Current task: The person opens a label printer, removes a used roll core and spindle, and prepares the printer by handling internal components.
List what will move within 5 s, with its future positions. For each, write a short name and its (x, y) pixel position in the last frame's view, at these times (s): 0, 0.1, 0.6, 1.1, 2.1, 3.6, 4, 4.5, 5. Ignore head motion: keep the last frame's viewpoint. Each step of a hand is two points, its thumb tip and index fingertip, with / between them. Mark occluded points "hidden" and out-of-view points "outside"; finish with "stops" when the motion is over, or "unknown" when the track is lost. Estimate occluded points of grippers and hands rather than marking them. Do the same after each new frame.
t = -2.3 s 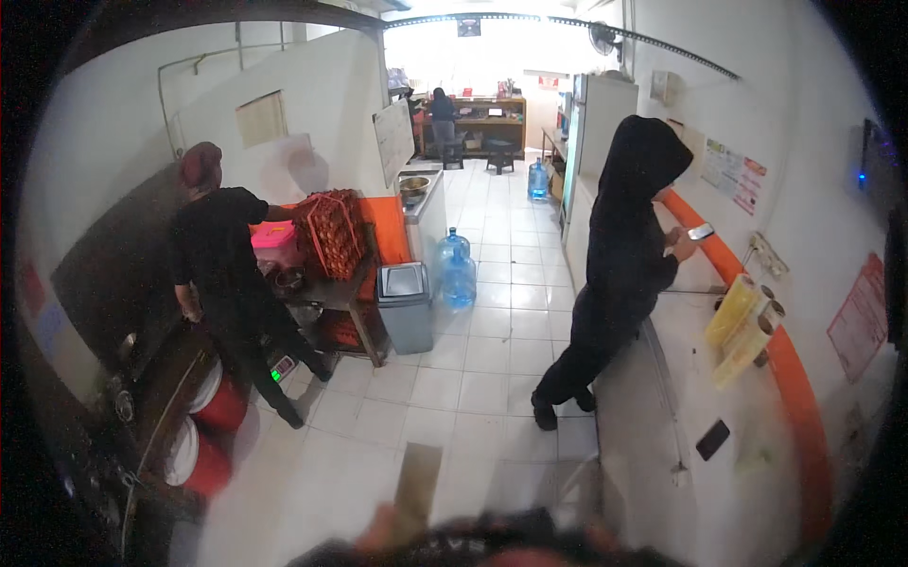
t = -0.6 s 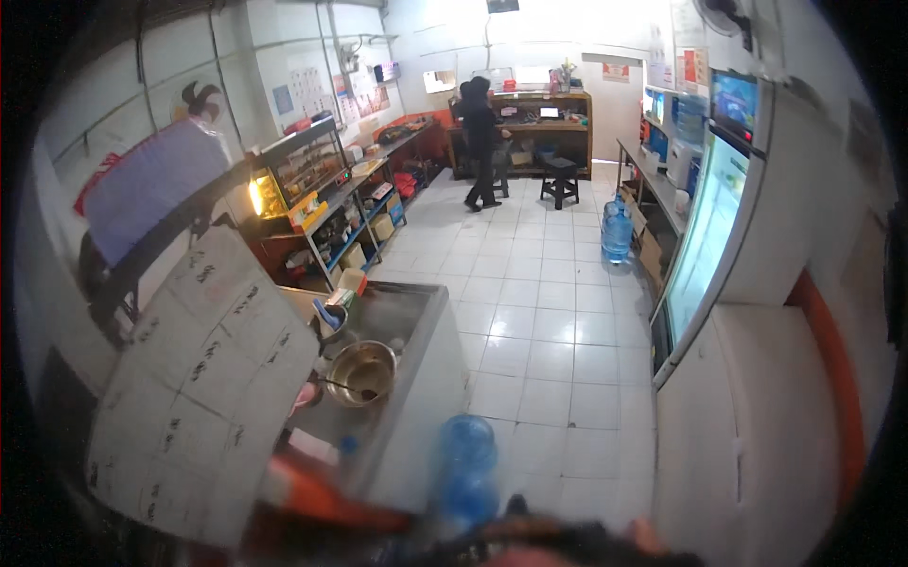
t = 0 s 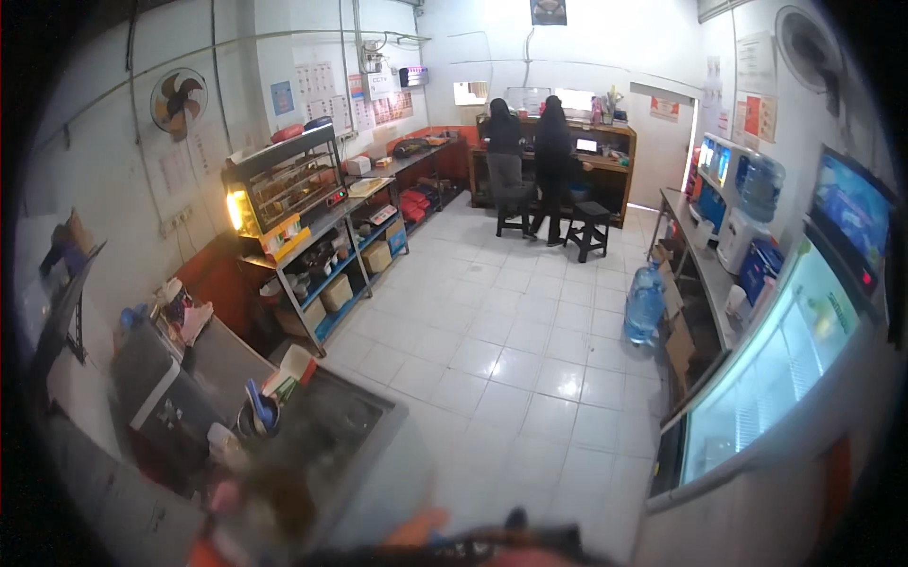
left hand: (446, 514)/(447, 515) (434, 512)/(433, 513) (437, 432)/(436, 436) (439, 325)/(437, 326) (406, 244)/(408, 245) (363, 174)/(363, 174) (350, 172)/(349, 175) stops
right hand: (622, 557)/(616, 560) (622, 521)/(615, 526) (557, 390)/(555, 395) (573, 348)/(573, 352) (506, 242)/(508, 248) (394, 162)/(394, 165) (365, 165)/(364, 168) stops

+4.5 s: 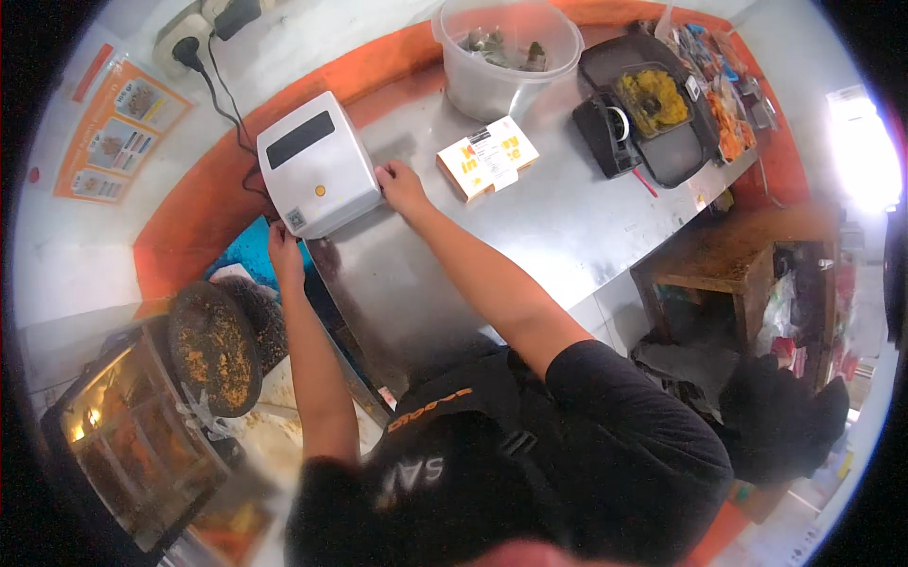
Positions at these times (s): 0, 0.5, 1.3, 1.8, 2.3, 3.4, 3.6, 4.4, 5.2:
white label printer: (318, 167) (317, 168) (311, 148) stops
left hand: (290, 221)/(293, 223) (288, 220)/(291, 224) (250, 155)/(248, 146) (237, 137)/(237, 139) (322, 216)/(316, 207) (323, 228)/(319, 221) (317, 231)/(312, 224) (324, 225)/(315, 221) (330, 225)/(318, 220)
right hand: (377, 168)/(381, 174) (375, 167)/(378, 174) (362, 144)/(365, 132) (372, 168)/(369, 158) (378, 195)/(372, 188) (367, 230)/(355, 209) (365, 233)/(352, 211) (358, 209)/(360, 206) (360, 209)/(362, 203)

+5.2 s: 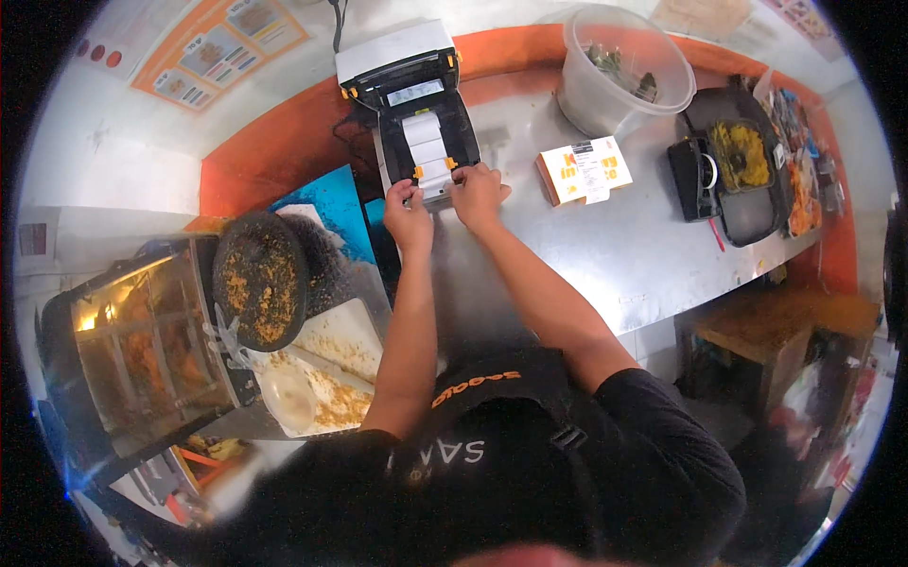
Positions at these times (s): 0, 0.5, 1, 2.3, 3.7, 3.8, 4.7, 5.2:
white label paper strip: (427, 147) (427, 147) (427, 147) (427, 147) (441, 150) (442, 149) (440, 153) (447, 150)
left hand: (419, 192)/(408, 184) (425, 192)/(410, 181) (425, 193)/(409, 181) (426, 206)/(405, 182) (451, 205)/(410, 188) (450, 206)/(410, 188) (444, 205)/(406, 185) (440, 204)/(404, 185)
right hand: (452, 185)/(456, 180) (455, 186)/(457, 182) (454, 185)/(459, 180) (455, 187)/(465, 181) (484, 193)/(489, 183) (485, 194)/(489, 183) (480, 204)/(482, 196) (484, 201)/(484, 193)

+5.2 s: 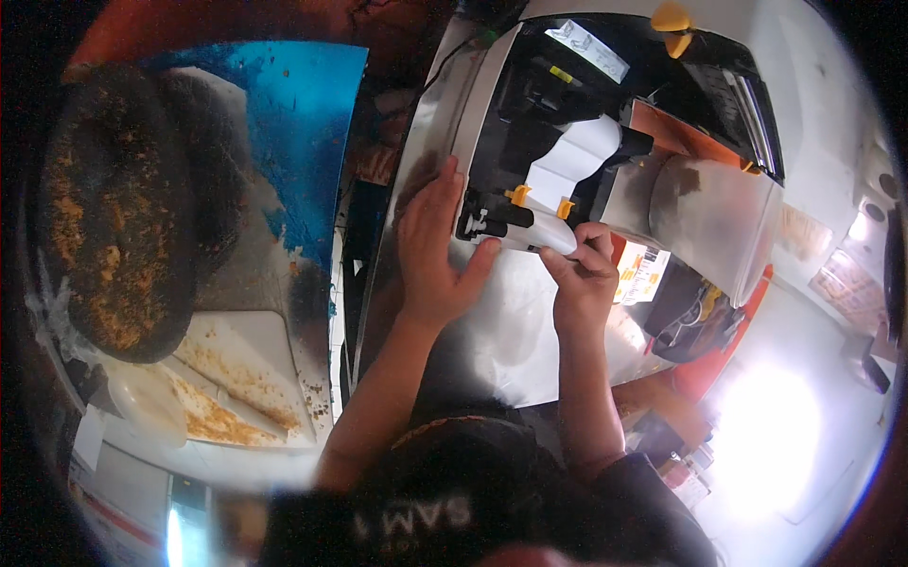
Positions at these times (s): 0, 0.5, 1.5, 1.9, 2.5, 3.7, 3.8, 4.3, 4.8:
left hand: (493, 239)/(460, 174) (474, 245)/(476, 223) (468, 237)/(465, 199) (465, 236)/(463, 198) (461, 235)/(456, 212) (454, 229)/(452, 201) (450, 227)/(449, 208) (453, 218)/(459, 214) (452, 213)/(456, 210)
right hand: (540, 258)/(550, 252) (538, 257)/(557, 238) (551, 256)/(574, 227) (548, 256)/(569, 229) (546, 252)/(571, 226) (552, 251)/(574, 238) (552, 252)/(569, 239) (559, 244)/(566, 240) (557, 241)/(566, 240)

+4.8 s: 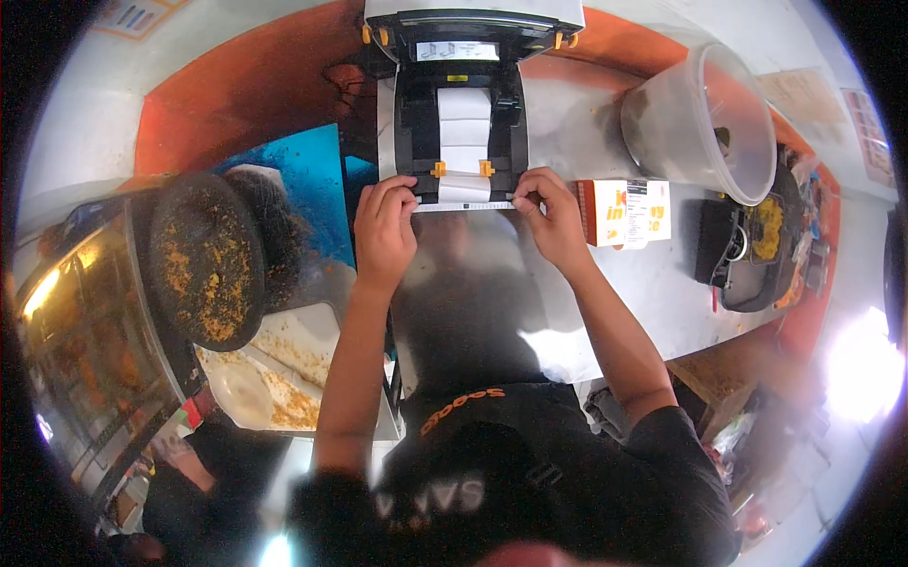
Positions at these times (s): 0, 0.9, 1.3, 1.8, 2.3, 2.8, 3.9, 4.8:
black roller spindle with white ends: (464, 197) (462, 207) (463, 221) (465, 230) (469, 225) (468, 231) (480, 241) (493, 250)
white label paper strip: (464, 142) (463, 151) (464, 158) (463, 163) (465, 164) (463, 162) (462, 166) (459, 147)
left hand: (409, 200)/(408, 197) (409, 201)/(407, 199) (426, 218)/(423, 212) (437, 240)/(430, 234) (431, 229)/(425, 233) (441, 240)/(433, 235) (461, 255)/(449, 243) (497, 239)/(497, 232)
right hand: (518, 200)/(522, 196) (512, 198)/(516, 185) (502, 226)/(503, 211) (486, 240)/(487, 221) (492, 241)/(489, 230) (492, 231)/(492, 220) (488, 241)/(486, 225) (495, 243)/(491, 227)

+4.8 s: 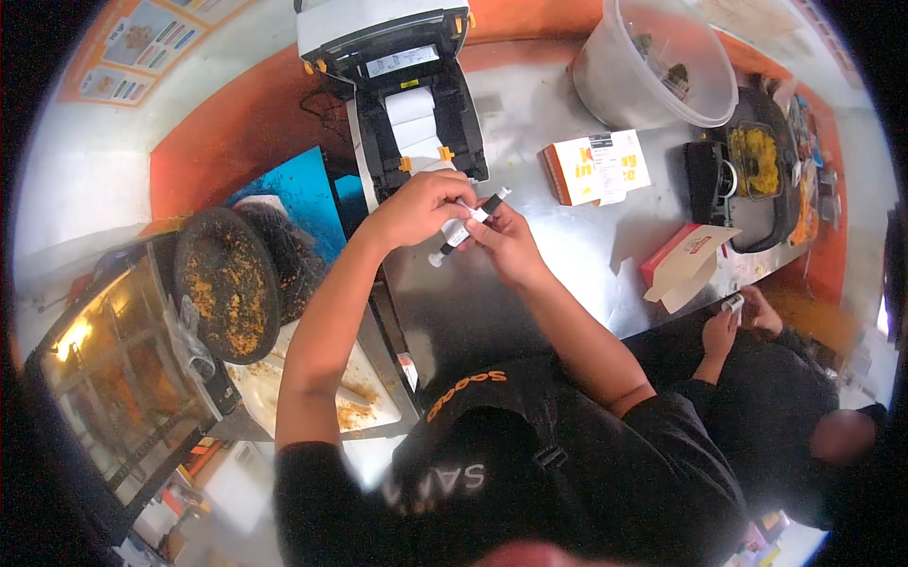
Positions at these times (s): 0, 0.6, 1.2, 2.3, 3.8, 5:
black roller spindle with white ends: (470, 227) (476, 221) (482, 225) (501, 238) (478, 242) (467, 218)
left hand: (467, 214)/(466, 209) (477, 204)/(470, 199) (467, 218)/(471, 200) (475, 246)/(464, 229) (458, 254)/(455, 245) (414, 227)/(407, 211)
right hand: (469, 220)/(465, 207) (483, 207)/(472, 199) (492, 209)/(481, 204) (510, 231)/(508, 224) (518, 227)/(506, 209) (512, 208)/(504, 186)

